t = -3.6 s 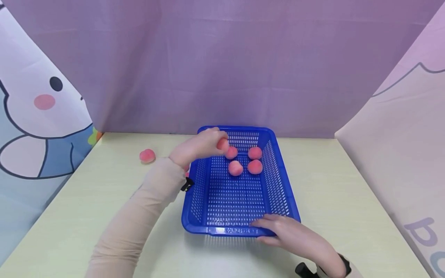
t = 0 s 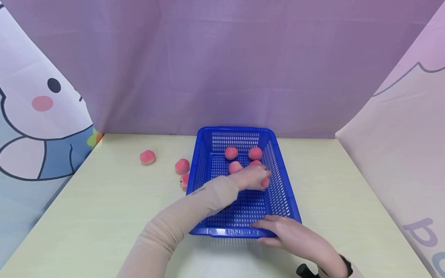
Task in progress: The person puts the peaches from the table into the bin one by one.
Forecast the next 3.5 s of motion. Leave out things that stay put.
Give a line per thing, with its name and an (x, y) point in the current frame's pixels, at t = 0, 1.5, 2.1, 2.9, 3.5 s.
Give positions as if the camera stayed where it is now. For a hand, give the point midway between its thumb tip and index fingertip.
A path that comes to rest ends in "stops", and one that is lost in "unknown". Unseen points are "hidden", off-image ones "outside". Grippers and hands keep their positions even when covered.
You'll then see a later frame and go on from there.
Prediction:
left hand: (266, 184) (266, 187) (265, 182) (257, 165) (246, 157)

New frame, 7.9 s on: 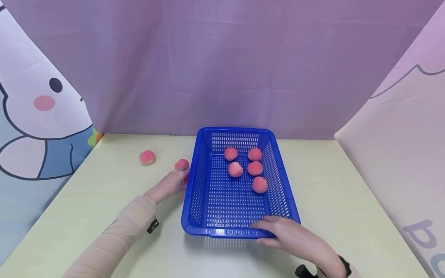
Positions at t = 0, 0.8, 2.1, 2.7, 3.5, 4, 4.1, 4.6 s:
pink peach: (186, 180) (182, 172) (184, 155) (196, 152) (221, 154) (230, 158) (231, 160) (239, 166)
left hand: (191, 181) (184, 173) (186, 155) (199, 151) (224, 154) (234, 160) (235, 161) (242, 167)

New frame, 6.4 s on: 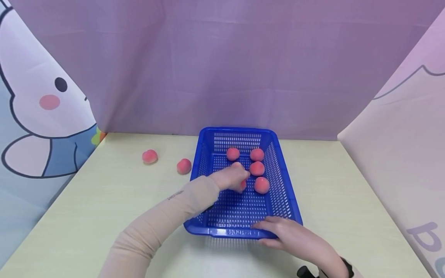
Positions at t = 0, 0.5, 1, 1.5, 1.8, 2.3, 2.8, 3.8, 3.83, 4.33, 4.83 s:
left hand: (242, 186) (243, 186) (243, 186) (243, 186) (242, 189) (246, 188) (251, 181) (239, 172) (239, 172) (230, 166) (214, 159)

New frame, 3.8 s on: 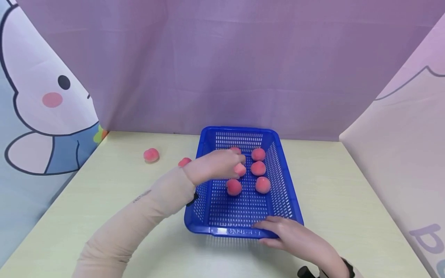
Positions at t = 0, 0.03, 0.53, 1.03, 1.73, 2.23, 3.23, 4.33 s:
left hand: (240, 172) (240, 171) (231, 165) (215, 158) (195, 151) (190, 153) (190, 158) (188, 163)

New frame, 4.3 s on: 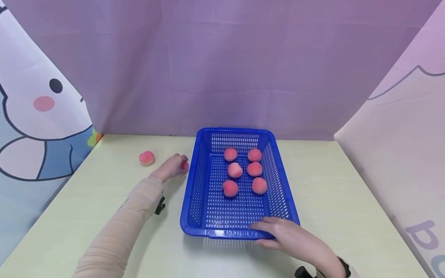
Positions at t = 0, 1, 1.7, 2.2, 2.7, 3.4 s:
pink peach: (183, 166) (177, 161) (174, 155) (176, 148) (183, 142) hidden
left hand: (184, 165) (177, 161) (175, 154) (178, 149) (184, 143) unknown

